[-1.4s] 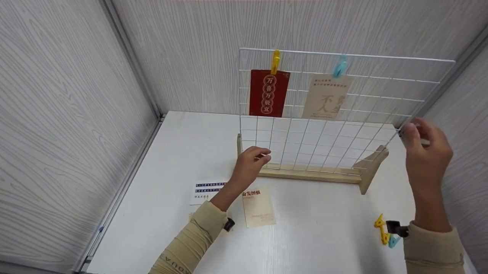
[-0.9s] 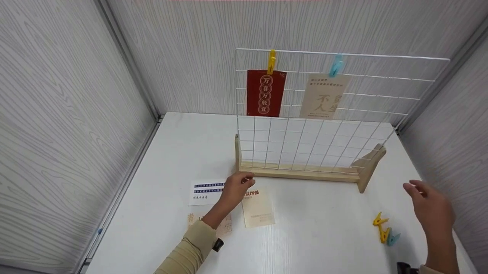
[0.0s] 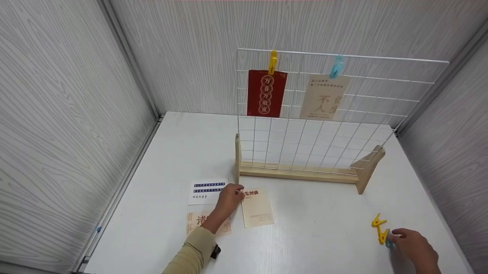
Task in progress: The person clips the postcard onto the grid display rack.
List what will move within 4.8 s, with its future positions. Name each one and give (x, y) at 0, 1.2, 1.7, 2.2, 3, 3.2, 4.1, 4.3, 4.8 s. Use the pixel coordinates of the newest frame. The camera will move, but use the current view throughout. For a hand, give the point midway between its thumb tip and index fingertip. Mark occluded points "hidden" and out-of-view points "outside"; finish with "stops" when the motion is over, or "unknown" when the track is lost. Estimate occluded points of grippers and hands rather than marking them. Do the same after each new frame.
beige postcard with bold red heading: (257, 208) (259, 206) (261, 204) (264, 204) (280, 196) (286, 193) (327, 174) (332, 169) (343, 161)
light blue clothespin: (390, 240) (390, 237) (399, 233) (395, 232) (395, 218) (392, 210) (378, 176) (376, 168) (373, 152)
left hand: (241, 187) (243, 185) (246, 178) (250, 176) (267, 171) (275, 167) (311, 147) (317, 142) (331, 133)
right hand: (386, 234) (386, 240) (392, 231) (394, 217) (392, 205) (389, 198) (378, 166) (376, 158) (374, 140)

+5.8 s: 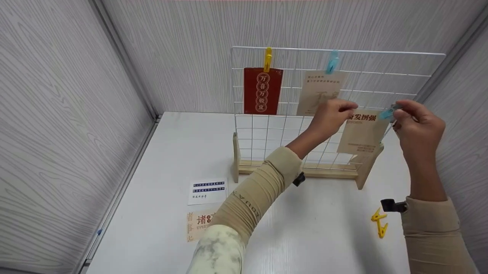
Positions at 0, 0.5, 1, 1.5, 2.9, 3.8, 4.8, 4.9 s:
beige postcard with bold red heading: (364, 132) (374, 114) (380, 104) (382, 97) stops
light blue clothespin: (387, 114) (399, 91) (402, 81) (403, 73) (397, 70) (398, 66) stops
left hand: (352, 106) (364, 87) (369, 77) (373, 71) (371, 72) (368, 72) (331, 119) (323, 129)
right hand: (392, 103) (405, 80) (408, 69) (407, 63) (398, 57) (402, 51) (416, 79) (417, 92)

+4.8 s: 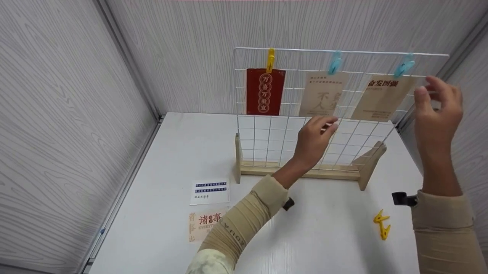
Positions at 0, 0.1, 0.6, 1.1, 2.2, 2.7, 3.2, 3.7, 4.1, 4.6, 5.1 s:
white postcard with blue text stripes: (210, 192) (210, 192) (210, 192) (210, 192) (211, 191) (210, 191) (211, 190) (211, 190) (212, 189) (218, 188) (223, 187)
yellow clothespin: (384, 232) (384, 232) (384, 232) (384, 232) (384, 232) (377, 232) hidden hidden hidden hidden (371, 216)
left hand: (334, 120) (325, 130) (266, 160) (216, 171) (195, 175) (195, 176) (195, 177) (193, 176) (191, 172) (194, 172) (199, 172)
right hand: (420, 79) (421, 93) (410, 152) (390, 197) (376, 219) (371, 221) (371, 222) (373, 219) (368, 214) (366, 212) (364, 210)

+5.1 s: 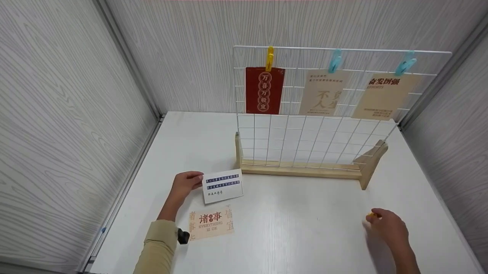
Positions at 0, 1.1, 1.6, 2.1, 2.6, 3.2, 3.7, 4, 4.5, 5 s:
white postcard with blue text stripes: (223, 186) (234, 187) (247, 182) (256, 178) (263, 175) (268, 173) (271, 167) (272, 161) (271, 154) (270, 152)
yellow clothespin: (371, 216) (353, 208) (339, 195) (325, 185) (313, 175) (299, 163) (291, 154) (287, 147) (283, 139) (280, 138)
left hand: (200, 172) (213, 169) (225, 167) (234, 163) (241, 160) (248, 155) (250, 149) (251, 145) (252, 139) (252, 138)
right hand: (366, 209) (351, 196) (337, 187) (323, 178) (310, 168) (297, 155) (290, 147) (285, 139) (280, 133) (277, 132)

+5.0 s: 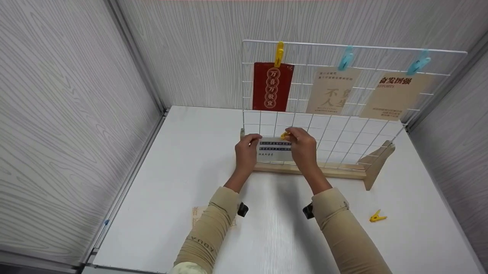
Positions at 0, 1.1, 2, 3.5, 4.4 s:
left hand: (257, 135) (258, 136) (256, 134) (228, 168) (197, 200)
right hand: (282, 129) (278, 127) (279, 127) (349, 162) (376, 194)

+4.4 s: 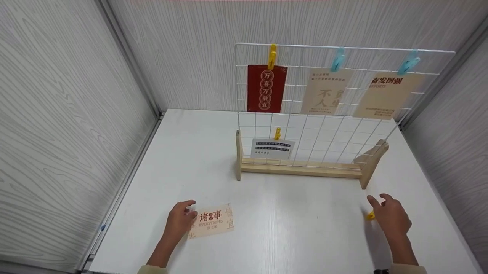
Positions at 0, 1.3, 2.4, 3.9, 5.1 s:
peach postcard with red characters: (211, 221) (214, 221) (227, 219) (274, 199) (314, 174)
yellow clothespin: (371, 215) (369, 205) hidden (347, 195) (344, 167)
left hand: (194, 203) (194, 206) (204, 199) (250, 181) (292, 159)
right hand: (372, 192) (363, 201) (358, 200) (340, 187) (344, 158)

